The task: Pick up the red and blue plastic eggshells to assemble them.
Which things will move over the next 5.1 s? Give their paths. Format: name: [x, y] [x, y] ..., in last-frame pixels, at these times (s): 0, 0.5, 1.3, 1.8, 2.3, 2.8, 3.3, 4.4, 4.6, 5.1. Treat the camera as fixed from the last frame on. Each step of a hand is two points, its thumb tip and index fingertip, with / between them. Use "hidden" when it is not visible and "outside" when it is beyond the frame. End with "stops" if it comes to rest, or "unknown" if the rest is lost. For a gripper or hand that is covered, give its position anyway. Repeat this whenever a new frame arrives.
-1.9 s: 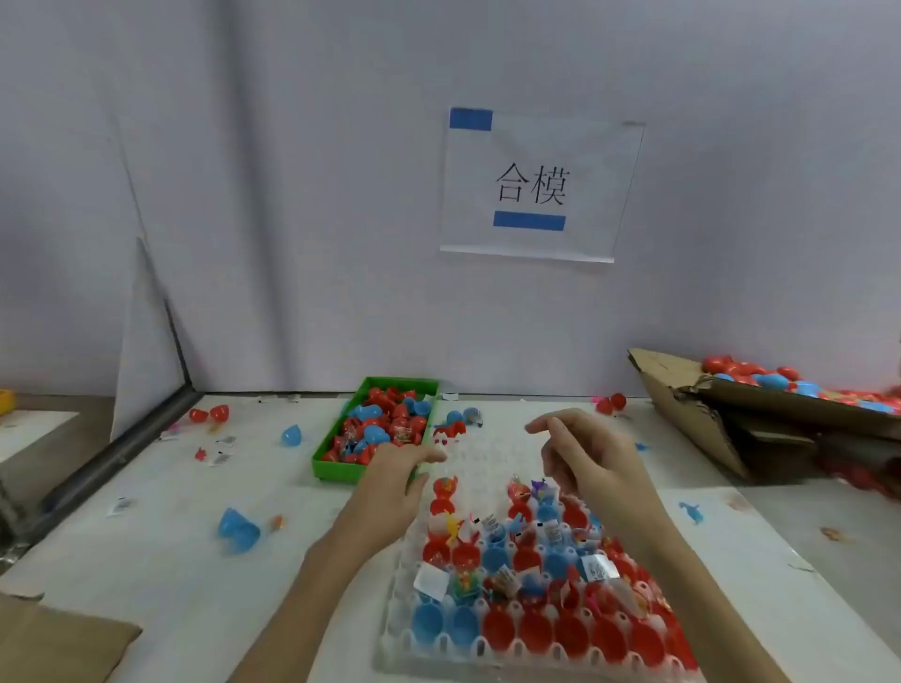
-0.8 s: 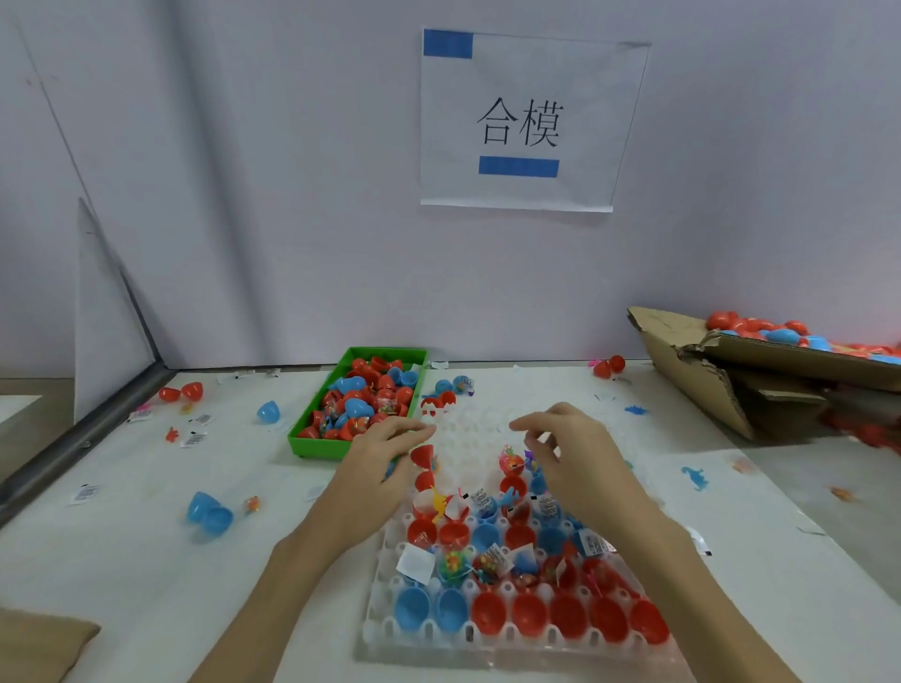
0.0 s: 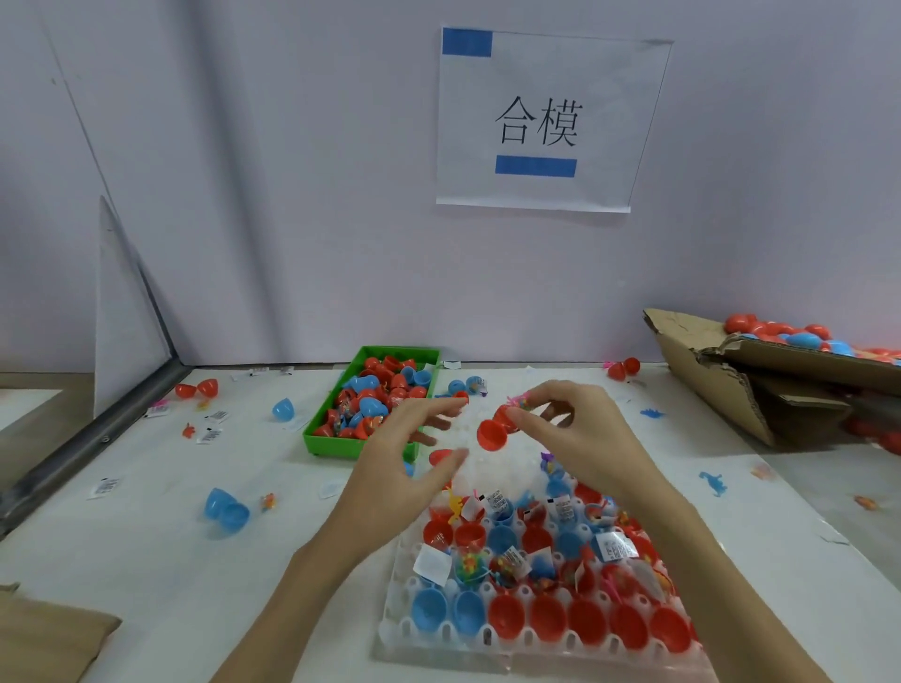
red plastic eggshell with pink toy: [498, 428] [496, 453] [485, 446] [473, 430] [475, 432] [477, 431] [481, 427] stops
left hand: [463, 448]/[464, 401] [508, 467]/[504, 429] [502, 449]/[499, 420] [489, 438]/[483, 409] [488, 438]/[489, 411] [493, 443]/[469, 390] [483, 440]/[477, 395] [488, 439]/[486, 401] [486, 438]/[486, 400] [491, 443]/[482, 384]
right hand: [505, 407]/[514, 407] [508, 431]/[501, 414] [503, 436]/[507, 421] [498, 427]/[491, 418] [490, 432]/[493, 425] [489, 430]/[496, 419] [502, 431]/[481, 404] [504, 416]/[499, 401] [502, 418]/[498, 406] [508, 414]/[498, 398]

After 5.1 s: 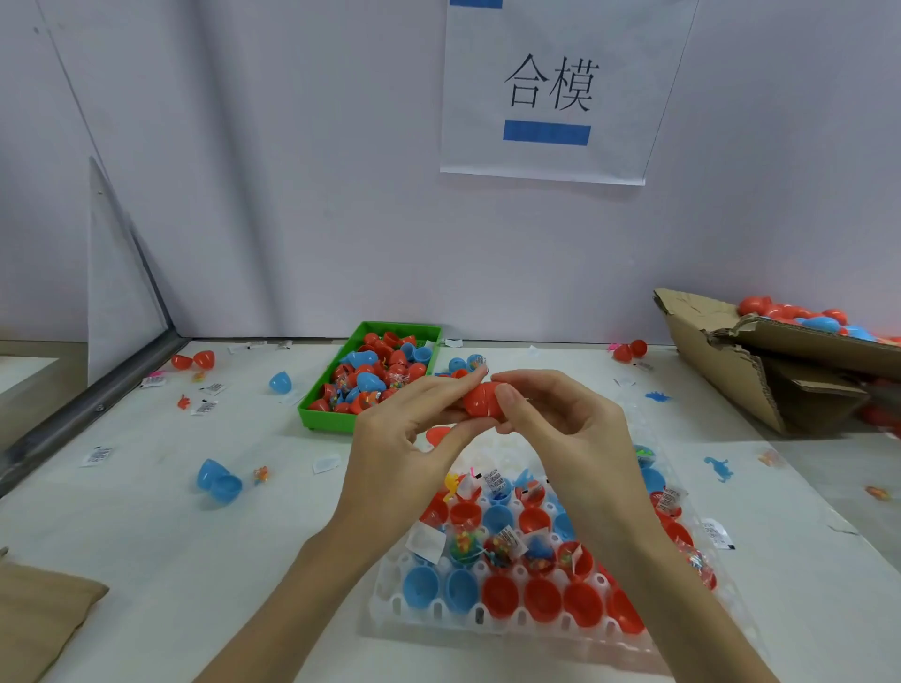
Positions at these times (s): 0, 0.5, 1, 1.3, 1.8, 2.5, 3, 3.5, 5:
left hand: [488, 419]/[481, 357] [473, 403]/[478, 364] [477, 400]/[473, 382] [471, 406]/[474, 386] [473, 415]/[485, 366] [484, 414]/[479, 364] [479, 395]/[486, 353] [491, 400]/[491, 361] [487, 427]/[489, 369]
right hand: [507, 388]/[498, 372] [505, 381]/[495, 377] [487, 395]/[487, 385] [494, 395]/[488, 390] [498, 391]/[499, 383] [508, 383]/[491, 376] [507, 384]/[460, 374] [516, 384]/[456, 383] [522, 384]/[461, 393]

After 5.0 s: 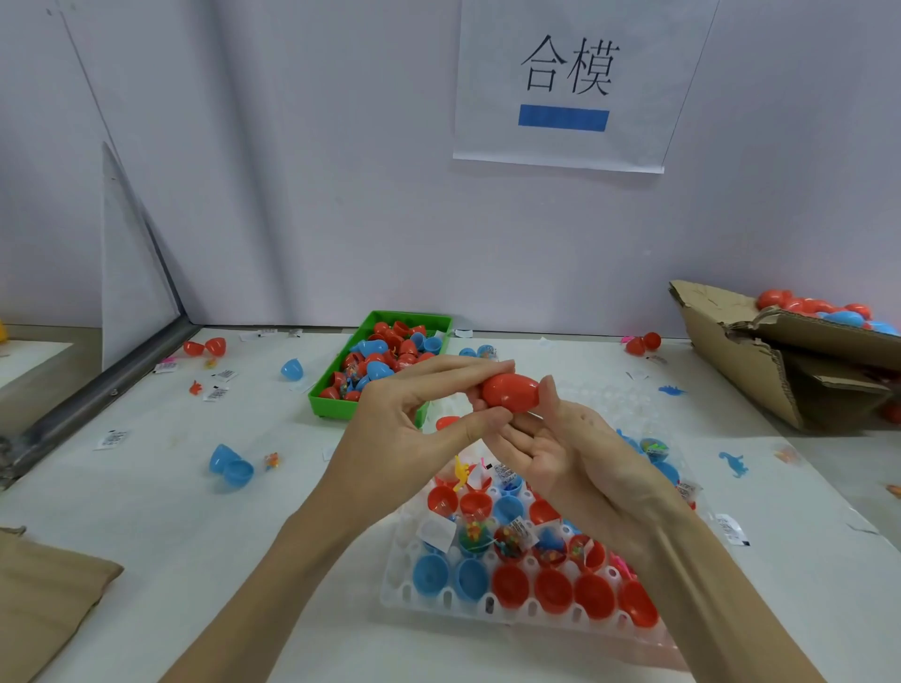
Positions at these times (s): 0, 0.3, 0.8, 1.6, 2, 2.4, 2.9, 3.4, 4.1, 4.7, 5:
red plastic eggshell with pink toy: [510, 393] [507, 395] [508, 392] [497, 400] [496, 397] [483, 404] [492, 395] [485, 401] [481, 404] [483, 408] [490, 408]
left hand: [500, 416]/[503, 358] [496, 415]/[501, 362] [500, 408]/[509, 353] [490, 389]/[493, 384] [494, 388]/[495, 378] [488, 419]/[493, 374] [493, 411]/[495, 354] [488, 415]/[488, 365] [476, 408]/[474, 373] [480, 418]/[486, 374] [508, 435]/[504, 383]
right hand: [538, 373]/[474, 381] [527, 370]/[475, 381] [529, 379]/[481, 374] [499, 415]/[501, 357] [485, 420]/[500, 360] [501, 400]/[493, 370] [512, 388]/[500, 372] [497, 408]/[485, 373] [498, 395]/[476, 391] [498, 396]/[471, 407] [502, 394]/[470, 416]

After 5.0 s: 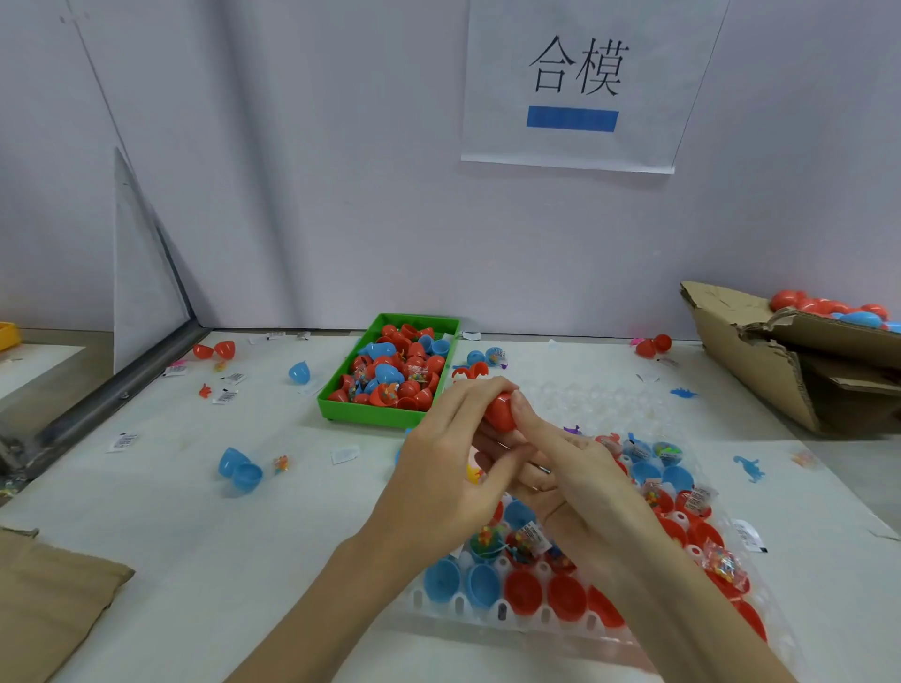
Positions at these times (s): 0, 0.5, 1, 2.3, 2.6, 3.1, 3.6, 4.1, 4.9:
red plastic eggshell with pink toy: [501, 411] [487, 400] [501, 399] [512, 410] [516, 407] [513, 404] [508, 410] [508, 413] [518, 405]
left hand: [520, 439]/[516, 386] [507, 412]/[499, 376] [512, 406]/[518, 371] [510, 410]/[528, 378] [521, 408]/[529, 376] [519, 413]/[521, 375] [522, 423]/[512, 377] [517, 429]/[506, 378] [533, 427]/[531, 376]
right hand: [513, 397]/[481, 419] [506, 386]/[465, 405] [517, 380]/[464, 397] [526, 376]/[498, 445] [529, 375]/[499, 446] [535, 363]/[464, 422] [535, 375]/[471, 415] [533, 382]/[471, 422] [539, 390]/[486, 401]

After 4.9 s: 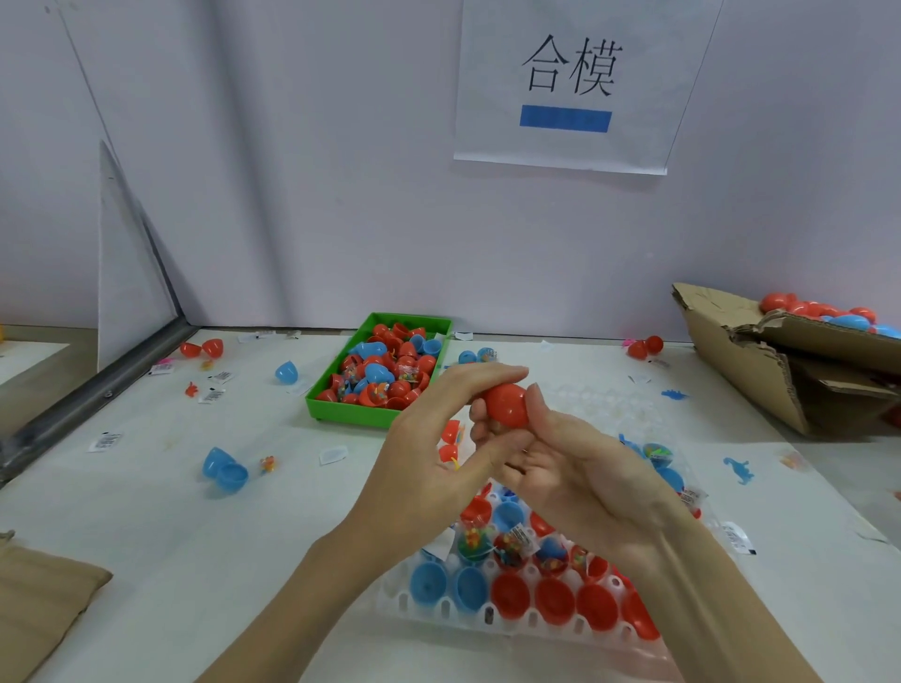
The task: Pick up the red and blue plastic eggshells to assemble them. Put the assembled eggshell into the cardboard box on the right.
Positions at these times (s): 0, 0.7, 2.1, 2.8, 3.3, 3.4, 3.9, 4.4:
blue plastic eggshell with purple toy: hidden hidden [566, 447] [566, 447] [566, 448] [567, 448] [567, 448] [538, 416]
left hand: [521, 428]/[520, 377] [507, 417]/[508, 379] [431, 425]/[438, 416] [433, 424]/[452, 411] [444, 421]/[454, 409] [446, 420]/[455, 410] [450, 423]/[459, 415] [525, 465]/[521, 406]
right hand: [528, 390]/[474, 401] [506, 378]/[466, 390] [537, 378]/[521, 377] [591, 418]/[574, 408] [569, 427]/[573, 427] [570, 427]/[574, 426] [569, 429]/[563, 426] [551, 392]/[553, 391]

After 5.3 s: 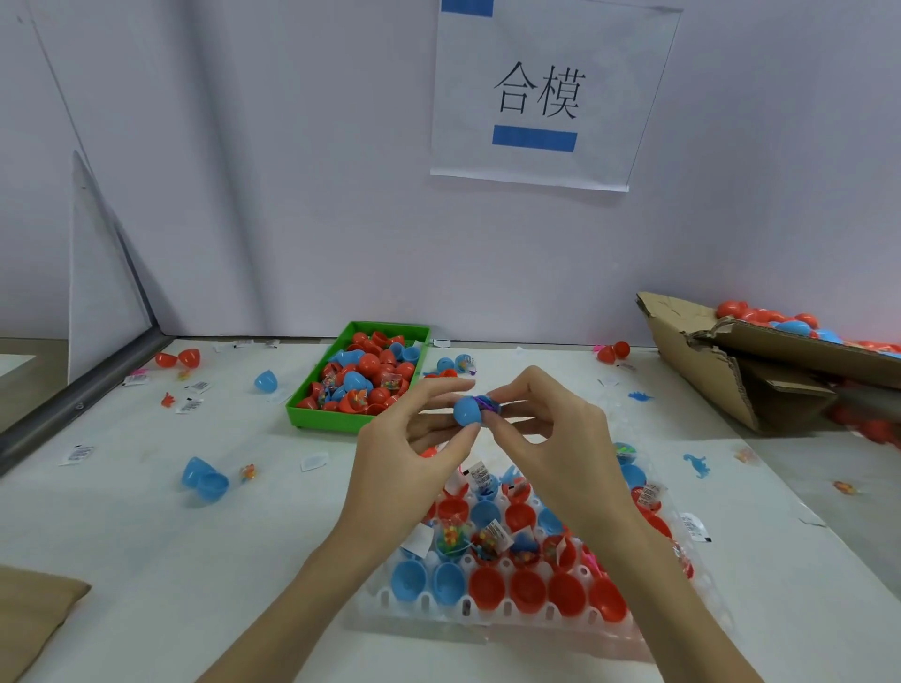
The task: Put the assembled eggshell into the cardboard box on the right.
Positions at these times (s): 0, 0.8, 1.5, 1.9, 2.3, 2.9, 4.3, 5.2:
left hand: [479, 426]/[471, 380] [472, 402]/[471, 396] [460, 396]/[462, 389] [462, 395]/[470, 380] [475, 403]/[471, 369] [491, 414]/[485, 395] [474, 418]/[475, 408] [475, 422]/[467, 386]
right hand: [481, 416]/[492, 404] [474, 422]/[484, 387] [484, 417]/[484, 384] [485, 419]/[486, 384] [488, 412]/[490, 376] [475, 429]/[489, 385] [459, 437]/[476, 394] [495, 418]/[475, 374]

